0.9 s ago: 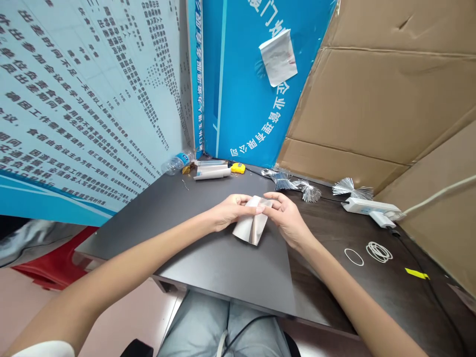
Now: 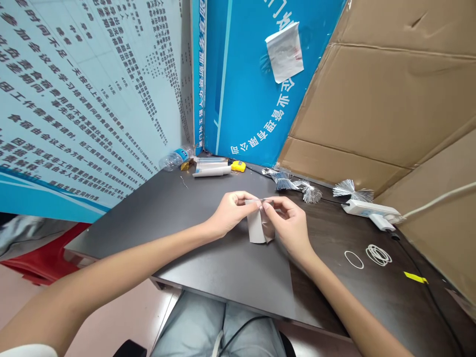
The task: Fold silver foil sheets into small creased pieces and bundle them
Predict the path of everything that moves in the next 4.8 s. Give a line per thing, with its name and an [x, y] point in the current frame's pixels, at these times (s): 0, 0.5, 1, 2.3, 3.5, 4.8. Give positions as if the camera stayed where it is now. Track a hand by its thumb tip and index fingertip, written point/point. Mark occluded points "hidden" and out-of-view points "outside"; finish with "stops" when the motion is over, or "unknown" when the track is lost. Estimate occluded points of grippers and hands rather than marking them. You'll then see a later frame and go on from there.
silver foil sheet: [260, 223] [261, 228] [260, 227] [259, 229] [263, 229] [257, 234]
right hand: [264, 205]/[264, 204] [263, 210]/[259, 209] [264, 211]/[258, 213] [264, 211]/[259, 214] [266, 204]/[263, 202] [259, 213]/[260, 222]

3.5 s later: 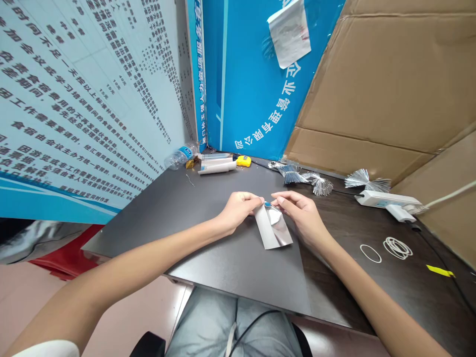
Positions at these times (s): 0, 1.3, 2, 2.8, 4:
silver foil sheet: [273, 225] [267, 230] [270, 228] [267, 226] [270, 200]
left hand: [267, 201]/[264, 208] [268, 205]/[265, 209] [268, 199]/[268, 205] [262, 203]/[260, 205] [275, 216]/[271, 214]
right hand: [275, 199]/[272, 198] [268, 209]/[269, 218] [269, 209]/[274, 218] [271, 208]/[271, 213] [277, 196]/[278, 198]

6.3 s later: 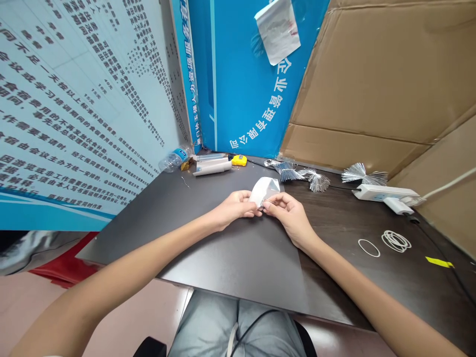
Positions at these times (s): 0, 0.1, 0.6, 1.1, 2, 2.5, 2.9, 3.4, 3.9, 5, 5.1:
left hand: [262, 209]/[263, 203] [264, 212]/[262, 200] [266, 208]/[262, 200] [266, 210]/[263, 203] [265, 203]/[260, 207] [262, 209]/[259, 210] [265, 210]/[260, 211] [265, 211]/[259, 212] [262, 211]/[262, 212] [265, 211]/[262, 206] [266, 207]/[263, 201]
right hand: [264, 204]/[268, 204] [264, 204]/[269, 203] [263, 203]/[268, 204] [264, 202]/[268, 204] [262, 214]/[265, 213] [259, 215]/[265, 214] [258, 212]/[266, 213] [258, 211]/[265, 213] [259, 210]/[266, 212] [263, 205]/[277, 201] [264, 204]/[284, 193]

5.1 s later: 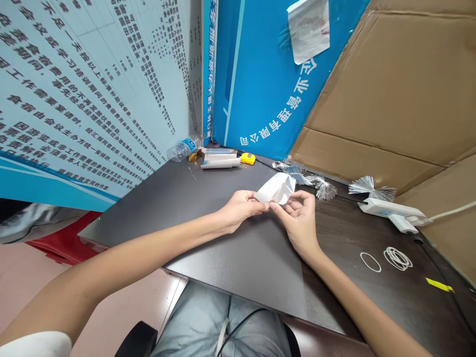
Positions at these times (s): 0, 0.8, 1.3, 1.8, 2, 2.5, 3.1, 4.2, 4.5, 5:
silver foil sheet: [276, 190] [277, 184] [270, 196] [272, 216] [274, 217] [275, 226] [271, 228] [265, 228] [266, 227] [266, 249]
left hand: [274, 209]/[271, 202] [273, 205]/[270, 197] [261, 201]/[261, 194] [272, 247]/[281, 230] [272, 242]/[281, 237] [277, 273]/[291, 239] [282, 285]/[284, 244] [268, 256]/[267, 251] [263, 241]/[264, 239] [271, 309]/[266, 267]
right hand: [273, 205]/[293, 197] [279, 198]/[278, 206] [287, 198]/[289, 190] [283, 216]/[283, 202] [284, 219]/[283, 208] [284, 218]/[278, 215] [286, 225]/[269, 221] [271, 239]/[271, 225] [278, 232]/[272, 224] [285, 267]/[275, 254]

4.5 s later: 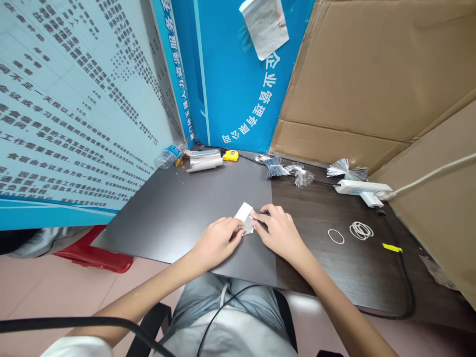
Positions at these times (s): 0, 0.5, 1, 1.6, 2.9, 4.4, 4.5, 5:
silver foil sheet: [245, 219] [243, 238] [238, 267] [239, 265] [243, 227] [256, 183] [256, 188] [252, 197]
left hand: [241, 232]/[243, 230] [245, 282]/[243, 252] [217, 286]/[227, 281] [219, 278]/[228, 275] [225, 229]/[235, 223] [251, 182]/[255, 173] [245, 170]/[244, 155] [249, 184]/[250, 184]
right hand: [256, 222]/[252, 216] [258, 250]/[252, 241] [259, 284]/[249, 277] [257, 283]/[250, 279] [240, 264]/[236, 233] [264, 170]/[250, 176] [261, 174]/[246, 181] [254, 184]/[247, 194]

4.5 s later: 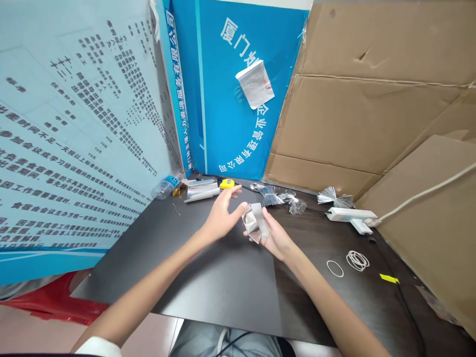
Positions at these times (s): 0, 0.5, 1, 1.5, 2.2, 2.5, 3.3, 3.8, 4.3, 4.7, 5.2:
silver foil sheet: [255, 221] [251, 230] [252, 233] [247, 228] [243, 226] [248, 233] [252, 240] [248, 220] [246, 222] [244, 226] [242, 222]
left hand: [245, 204]/[243, 189] [249, 217]/[249, 216] [245, 221]/[249, 221] [245, 215]/[243, 208] [247, 219]/[244, 222] [249, 222]/[244, 226] [253, 226]/[249, 223] [242, 215]/[236, 213] [243, 216]/[237, 215] [241, 215]/[236, 215] [245, 217]/[245, 215]
right hand: [259, 207]/[245, 213] [253, 216]/[247, 225] [256, 220]/[246, 229] [249, 221]/[245, 228] [247, 225]/[243, 231] [258, 217]/[252, 216] [253, 227]/[252, 224] [250, 226]/[250, 217] [254, 225]/[249, 214] [253, 225]/[247, 218] [254, 228]/[246, 219]

